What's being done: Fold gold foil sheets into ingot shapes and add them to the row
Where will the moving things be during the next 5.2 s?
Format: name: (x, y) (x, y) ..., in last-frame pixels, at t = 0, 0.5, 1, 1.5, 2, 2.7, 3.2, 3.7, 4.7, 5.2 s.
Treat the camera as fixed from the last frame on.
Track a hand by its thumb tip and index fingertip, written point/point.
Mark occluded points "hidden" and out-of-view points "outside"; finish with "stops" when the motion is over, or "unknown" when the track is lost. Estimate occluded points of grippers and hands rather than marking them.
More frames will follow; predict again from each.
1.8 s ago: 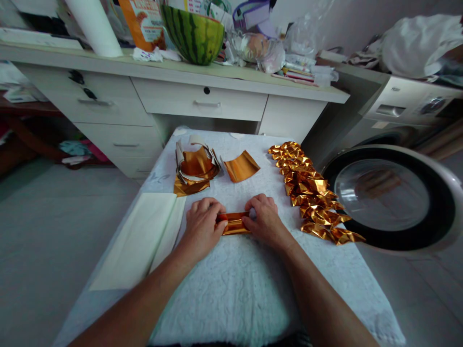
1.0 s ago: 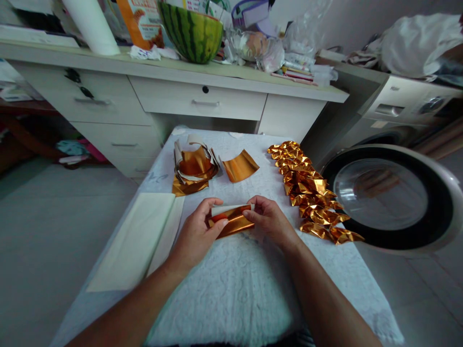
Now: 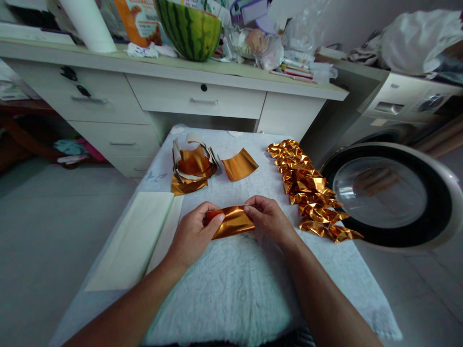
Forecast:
left hand: (223, 216)/(218, 221) (219, 213)/(219, 218) (219, 215)/(219, 216) (219, 218)/(219, 209) (226, 228)/(233, 226) (227, 274)/(232, 236) (222, 277)/(225, 241) (219, 274)/(221, 244) (215, 271)/(218, 246) (222, 245)/(225, 235)
right hand: (243, 208)/(246, 213) (243, 208)/(245, 214) (242, 210)/(242, 215) (243, 212)/(242, 214) (244, 213)/(242, 214) (243, 213)/(243, 214) (238, 214)/(235, 218) (221, 235)/(233, 221) (249, 231)/(246, 202) (258, 228)/(250, 202)

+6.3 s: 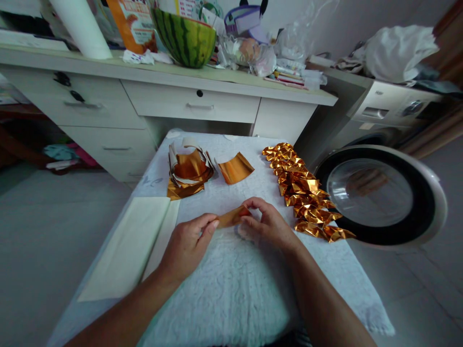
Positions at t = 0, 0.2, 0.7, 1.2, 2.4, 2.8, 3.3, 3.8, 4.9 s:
left hand: (218, 224)/(220, 226) (215, 217)/(218, 219) (218, 218)/(219, 222) (224, 225)/(220, 211) (216, 221)/(217, 209) (219, 227)/(226, 223) (222, 232)/(227, 235) (222, 229)/(223, 233) (219, 227)/(215, 231)
right hand: (242, 219)/(242, 213) (243, 215)/(246, 217) (250, 207)/(244, 209) (247, 209)/(250, 209) (249, 212)/(244, 208) (246, 220)/(242, 220) (246, 232)/(244, 235) (246, 228)/(245, 232) (248, 224)/(249, 228)

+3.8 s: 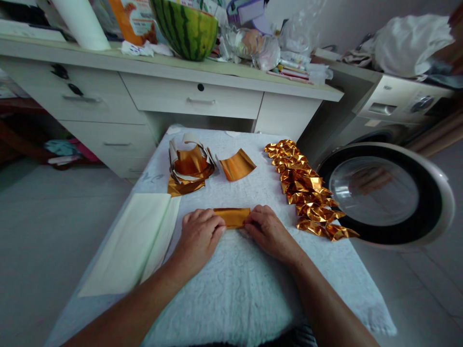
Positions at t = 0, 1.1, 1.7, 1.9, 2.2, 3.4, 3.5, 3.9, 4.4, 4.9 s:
left hand: (223, 227)/(224, 231) (220, 224)/(216, 228) (219, 224)/(214, 228) (220, 223)/(214, 228) (220, 224)/(213, 229) (220, 222)/(214, 228) (220, 222)/(214, 228) (219, 223)/(213, 227) stops
right hand: (248, 225)/(246, 230) (249, 221)/(250, 226) (249, 221)/(251, 226) (249, 221)/(251, 227) (249, 221)/(251, 227) (251, 222)/(252, 226) (251, 222)/(252, 226) (253, 222)/(252, 220) (240, 227)/(236, 229) (235, 241)/(222, 226)

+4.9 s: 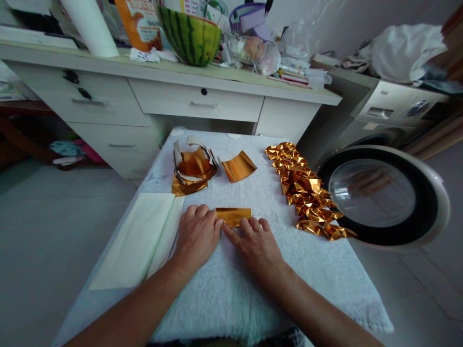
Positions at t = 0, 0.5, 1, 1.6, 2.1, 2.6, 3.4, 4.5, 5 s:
left hand: (220, 219)/(216, 223) (213, 236)/(221, 230) (211, 237)/(222, 232) (221, 226)/(220, 225) (222, 224)/(219, 228) (222, 222)/(219, 225) (221, 222)/(218, 222) (216, 224)/(218, 226) (216, 224)/(217, 227)
right hand: (237, 239)/(224, 225) (237, 241)/(224, 225) (239, 237)/(227, 226) (238, 224)/(236, 221) (239, 223)/(240, 224) (240, 220)/(241, 224) (236, 220)/(235, 223) (233, 224)/(236, 207) (250, 223)/(255, 195)

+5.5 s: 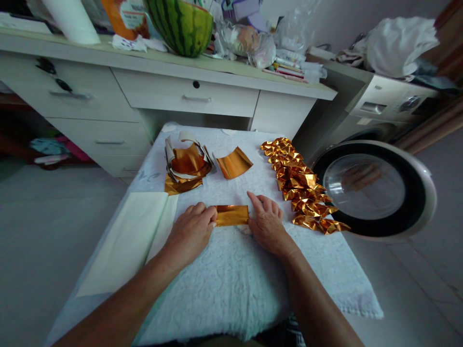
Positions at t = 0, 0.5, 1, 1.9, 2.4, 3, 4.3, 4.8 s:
left hand: (211, 222)/(213, 225) (221, 228)/(229, 227) (224, 227)/(228, 228) (218, 223)/(220, 226) (220, 223)/(220, 226) (219, 222)/(217, 201) (218, 210)/(213, 198) (214, 210)/(208, 196)
right hand: (253, 220)/(249, 194) (252, 218)/(248, 201) (238, 224)/(235, 224) (247, 217)/(246, 215) (249, 214)/(248, 204) (248, 219)/(245, 217) (248, 209)/(250, 215) (250, 204)/(252, 210)

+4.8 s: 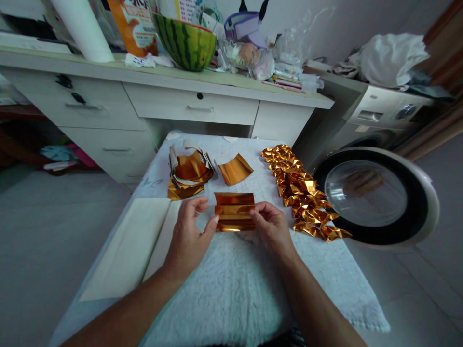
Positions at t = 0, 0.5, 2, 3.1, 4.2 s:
gold foil sheet: (234, 212) (229, 211) (230, 222) (230, 223) (226, 218)
left hand: (215, 216)/(209, 202) (230, 224)/(232, 211) (216, 219)/(221, 216) (223, 232)/(232, 227) (215, 224)/(217, 210)
right hand: (250, 210)/(253, 216) (239, 222)/(238, 219) (246, 217)/(244, 218) (244, 241)/(232, 229) (240, 223)/(238, 224)

